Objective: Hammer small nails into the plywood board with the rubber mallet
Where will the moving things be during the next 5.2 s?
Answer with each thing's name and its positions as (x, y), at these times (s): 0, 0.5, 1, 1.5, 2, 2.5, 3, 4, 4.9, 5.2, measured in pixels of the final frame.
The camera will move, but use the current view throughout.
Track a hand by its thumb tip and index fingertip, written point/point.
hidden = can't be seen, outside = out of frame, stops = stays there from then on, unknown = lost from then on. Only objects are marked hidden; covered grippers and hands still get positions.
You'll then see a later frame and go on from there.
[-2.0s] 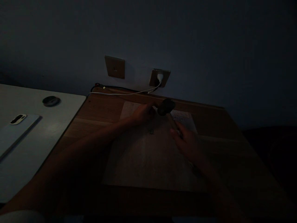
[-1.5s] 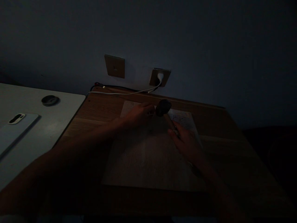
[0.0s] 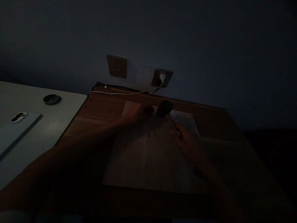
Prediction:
rubber mallet with black head: (173, 126) (172, 125) (169, 124) (168, 125) (167, 125) (167, 125) (169, 124) (162, 124) stops
left hand: (148, 114)/(152, 114) (149, 115)/(152, 115) (149, 115)/(154, 108) (148, 115)/(153, 107) (152, 135)/(154, 136) (149, 120)/(153, 120) (144, 113)/(146, 112) (145, 114)/(148, 103) (143, 130)/(147, 131) (136, 112)/(141, 112)
right hand: (170, 130)/(169, 123) (169, 129)/(168, 123) (167, 128)/(166, 121) (165, 129)/(163, 121) (164, 129)/(163, 122) (165, 129)/(163, 121) (165, 129)/(165, 120) (159, 127)/(158, 120) stops

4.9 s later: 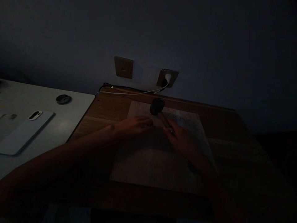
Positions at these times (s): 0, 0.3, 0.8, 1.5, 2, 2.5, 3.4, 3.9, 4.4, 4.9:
rubber mallet with black head: (167, 124) (166, 124) (167, 124) (164, 121) (161, 122) (165, 123) (167, 141) stops
small nail: hidden hidden hidden (145, 106) (143, 105) (142, 107) (140, 112) stops
left hand: (149, 129)/(152, 130) (142, 111)/(146, 112) (143, 112)/(147, 112) (144, 113)/(148, 106) (144, 113)/(147, 104) (143, 113)/(147, 104) (118, 139)/(124, 129) (146, 164)/(156, 156) (213, 172)/(216, 158) (200, 174)/(199, 157)
right hand: (164, 127)/(162, 119) (163, 127)/(162, 120) (164, 128)/(162, 120) (161, 125)/(158, 118) (158, 126)/(157, 118) (163, 127)/(160, 124) (178, 163)/(175, 155) (214, 181)/(206, 171) (282, 178)/(275, 175) unknown

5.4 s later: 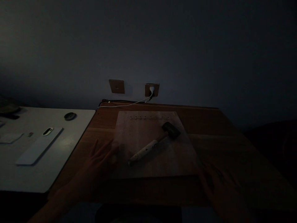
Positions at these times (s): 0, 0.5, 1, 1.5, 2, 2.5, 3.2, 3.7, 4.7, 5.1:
left hand: (110, 164)/(123, 153) (109, 160)/(119, 146) (121, 139)/(125, 137) (132, 117)/(136, 114) (131, 115)/(136, 117) (135, 117)/(139, 117) (140, 114)/(140, 116) (139, 106)/(138, 109) (140, 106)/(139, 109) (148, 105)/(148, 108)
right hand: (212, 179)/(197, 168) (212, 178)/(197, 168) (193, 133)/(191, 132) (166, 108)/(167, 110) (170, 117)/(168, 117) (165, 118)/(162, 119) (158, 116)/(154, 116) (155, 117)/(150, 118) (151, 115)/(146, 117) (149, 105)/(145, 105)

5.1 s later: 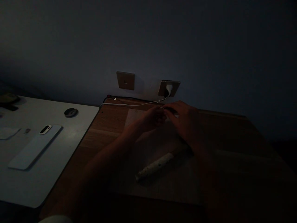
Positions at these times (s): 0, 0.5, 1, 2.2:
left hand: (162, 108)/(163, 112) (162, 108)/(163, 112) (170, 130)/(169, 132) (49, 140)/(37, 136)
right hand: (166, 110)/(160, 108) (170, 108)/(163, 107) (173, 105)/(167, 106) (181, 130)/(170, 117)

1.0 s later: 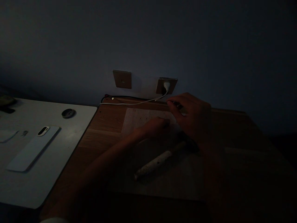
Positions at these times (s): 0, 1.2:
left hand: (168, 128)/(167, 130) (47, 142)/(35, 138)
right hand: (169, 103)/(164, 104) (176, 127)/(164, 114)

